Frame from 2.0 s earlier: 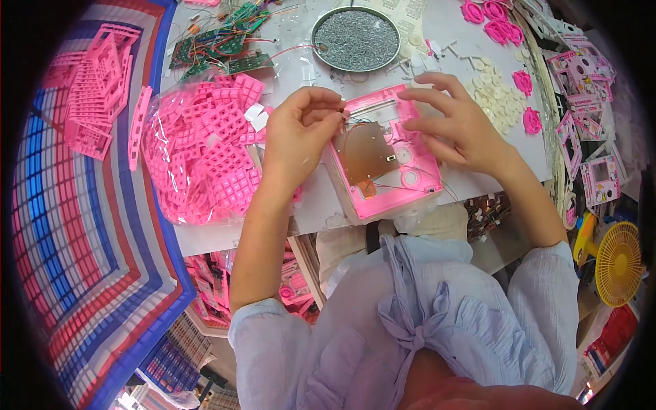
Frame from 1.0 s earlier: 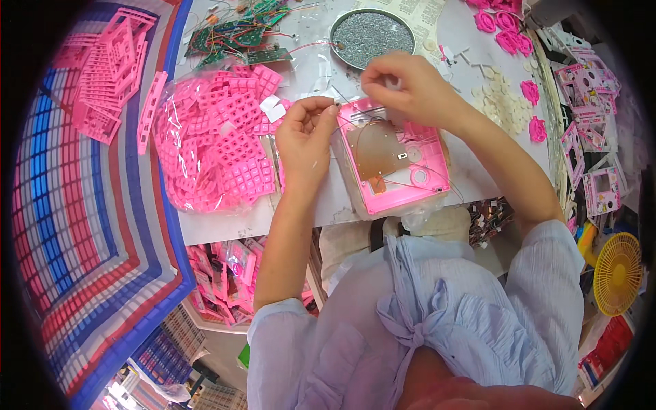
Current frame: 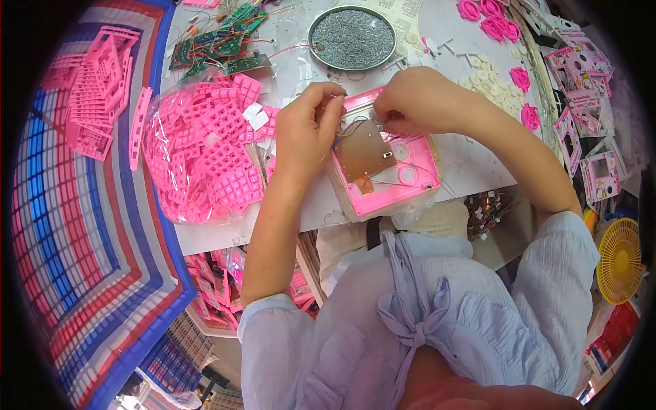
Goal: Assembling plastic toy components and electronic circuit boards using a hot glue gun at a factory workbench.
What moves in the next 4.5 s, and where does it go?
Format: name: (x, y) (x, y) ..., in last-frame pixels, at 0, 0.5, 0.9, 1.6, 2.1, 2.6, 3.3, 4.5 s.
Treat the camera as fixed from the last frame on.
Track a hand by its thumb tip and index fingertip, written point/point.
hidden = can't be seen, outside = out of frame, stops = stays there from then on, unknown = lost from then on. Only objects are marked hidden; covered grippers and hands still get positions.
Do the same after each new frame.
small black switch on wires: (343, 99) (357, 106) (359, 104) (360, 113) (353, 130) (357, 136) (345, 128) (338, 115)
black plastic roller mechanism: hidden hidden hidden hidden outside (414, 18) (395, 145) (392, 143)
left hand: (340, 103)/(340, 96) (350, 111)/(348, 102) (359, 115)/(353, 107) (357, 124)/(351, 118) (350, 137)/(344, 134) (352, 142)/(349, 137) (339, 132)/(339, 126) (333, 127)/(332, 117)
right hand: (394, 127)/(394, 119) (389, 125)/(385, 114) (370, 107)/(367, 96) (387, 134)/(366, 106) outside (411, 13)/outside (404, 165)/(385, 119) (413, 149)/(398, 118)

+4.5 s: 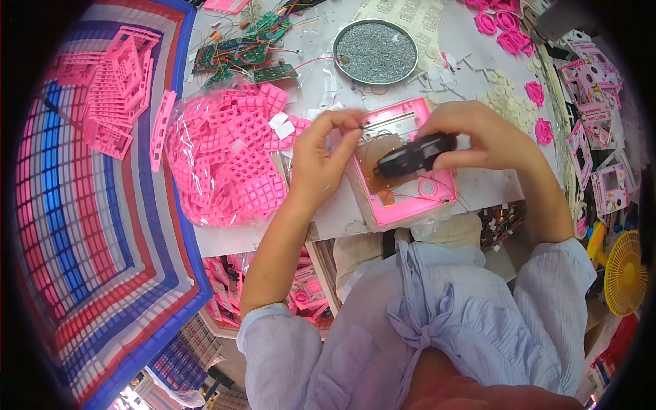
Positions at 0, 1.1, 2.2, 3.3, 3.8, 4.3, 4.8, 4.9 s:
small black switch on wires: (363, 126) (387, 137) (393, 139) stops
black plastic roller mechanism: (414, 156) (398, 149) (387, 163) (403, 152) (403, 152) (403, 152) (394, 157) (395, 158)
gray electric screwdriver: (569, 18) (569, 18) (569, 18) hidden (527, 34) (564, 149) (539, 141) (537, 142)
left hand: (358, 138)/(358, 129) (373, 146)/(375, 139) (384, 147)/(378, 144) (380, 61)/(373, 57) (400, 79)/(388, 76) (402, 169)/(397, 163) (394, 176)/(382, 145) (394, 178)/(382, 146)
right hand: (435, 163)/(422, 132) (421, 157)/(407, 131) (421, 171)/(398, 145) unknown

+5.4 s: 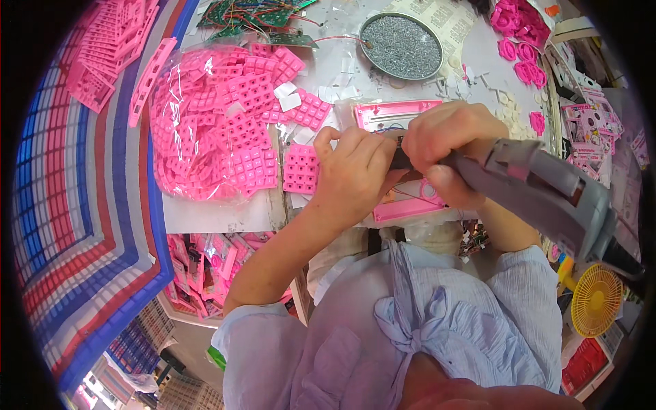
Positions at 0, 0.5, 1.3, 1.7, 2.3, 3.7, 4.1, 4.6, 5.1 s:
pink toy panel with circuit board: (402, 176) (402, 176) (402, 176) (418, 164) (438, 160) (438, 160) (438, 160) (431, 163) (420, 176)
black plastic roller mechanism: (400, 156) (414, 151) (408, 119) (395, 116) (403, 114) (403, 114) (403, 114) (410, 113) (364, 132)
gray electric screwdriver: (538, 195) (548, 16) (548, 16) (548, 16) (516, 28) (600, 136) (597, 136) (521, 61) (537, 36)
left hand: (399, 171)/(393, 144) (401, 173)/(391, 139) (394, 166)/(380, 115) (392, 166)/(382, 121) (399, 52)/(391, 53) (428, 153)/(435, 144) (425, 154)/(430, 142) (407, 132)/(403, 111) (361, 149)/(357, 121)
right hand: (423, 171)/(430, 153) (435, 167)/(421, 125) (424, 109)/(447, 118) (421, 125)/(411, 101) (574, 40)/outside (564, 143)/(551, 99) (547, 138)/(539, 98) (438, 63)/(443, 51) (481, 24)/(470, 5)

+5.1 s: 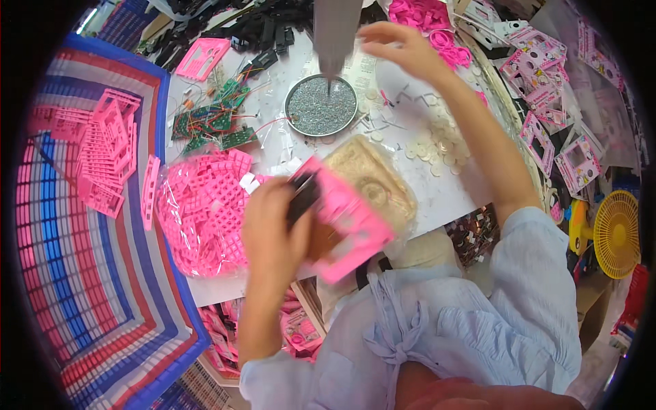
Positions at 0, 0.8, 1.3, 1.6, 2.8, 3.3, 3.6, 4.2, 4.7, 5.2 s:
plastic-wrapped beige foam pad: (373, 187) (373, 187) (340, 198) (364, 246) stops
round magenta plastic knob: hidden (371, 176) (371, 194) (379, 191) (367, 201) (367, 201) (367, 201) hidden hidden hidden
pink toy panel with keypad holes: hidden hidden hidden hidden (367, 170) (296, 224) (304, 211) (348, 133) (312, 147) (325, 153)
printed Hello Kitty faceplate card: hidden hidden hidden hidden (536, 142) (536, 142) (537, 143) (382, 160) (349, 172) (322, 190)
left hand: (306, 211)/(291, 193) (372, 188)/(373, 186) (389, 251)/(376, 213) (299, 231)/(288, 196) (316, 253)/(305, 224) (307, 229)/(320, 205) (269, 223)/(244, 195) (343, 201)/(346, 181) (335, 217)/(324, 189) (301, 210)/(260, 188)
right hand: (365, 50)/(354, 35) (385, 176)/(379, 154) (373, 181)/(371, 174) (384, 178)/(382, 169) (392, 186)/(364, 166) (384, 272)/(354, 240) (537, 158)/(538, 147) (366, 231)/(369, 209) (354, 224)/(347, 210) (360, 172)/(349, 148)

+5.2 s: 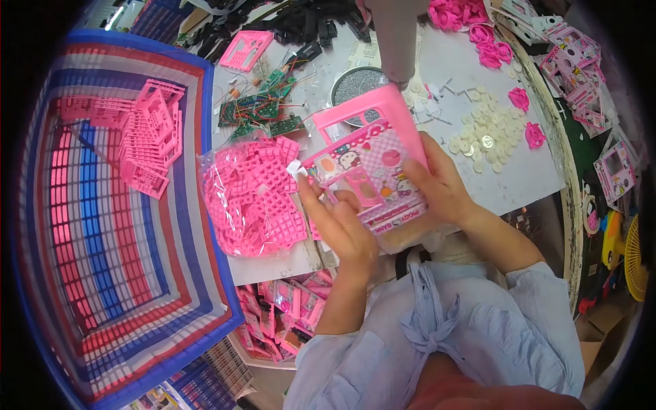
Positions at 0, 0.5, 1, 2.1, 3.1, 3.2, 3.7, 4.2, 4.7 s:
pink toy panel with keypad holes: (371, 143) (374, 162) (377, 169) (381, 180) (370, 163) (370, 163) (375, 173) (404, 195) (397, 189)
printed Hello Kitty faceplate card: (367, 178) (362, 187) (372, 196) (376, 206) (368, 180) (368, 178) (381, 195) hidden hidden
left hand: (347, 196)/(308, 174) (370, 202)/(302, 169) (375, 209)/(315, 170) (384, 209)/(321, 178) (323, 194)/(343, 190) (329, 191)/(342, 204) (320, 194)/(319, 169) (392, 254)/(395, 232) (398, 245)/(397, 218)
right hand: (404, 163)/(394, 140) (401, 200)/(390, 164) (404, 208)/(392, 167) (405, 221)/(387, 169) (415, 206)/(400, 178) (414, 203)/(400, 180) (417, 195)/(401, 184) (441, 187)/(416, 163) (434, 187)/(421, 161)

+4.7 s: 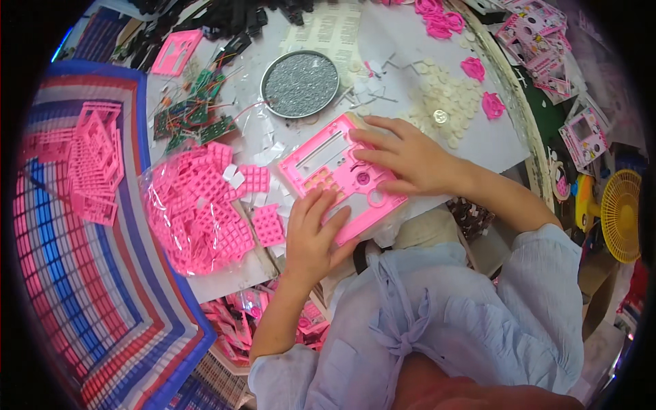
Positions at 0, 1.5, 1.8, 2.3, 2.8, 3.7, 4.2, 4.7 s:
gray electric screwdriver: outside outside outside outside outside outside (342, 40) (473, 121)
pink toy panel with keypad holes: (343, 179) (334, 182) (333, 182) (329, 183) (337, 183) (340, 192) (334, 182) (334, 182)
left hand: (353, 239)/(347, 211) (358, 207)/(351, 189) (359, 205)/(350, 188) (357, 194)/(349, 187) (350, 201)/(345, 183) (329, 130)/(320, 122) (309, 80)/(302, 84) (366, 193)/(363, 191)
right hand: (384, 172)/(366, 146) (366, 171)/(363, 163) (369, 174)/(366, 165) (370, 180)/(362, 174) (366, 165)/(362, 156) (370, 166)/(368, 152) outside (382, 181)/(364, 136)

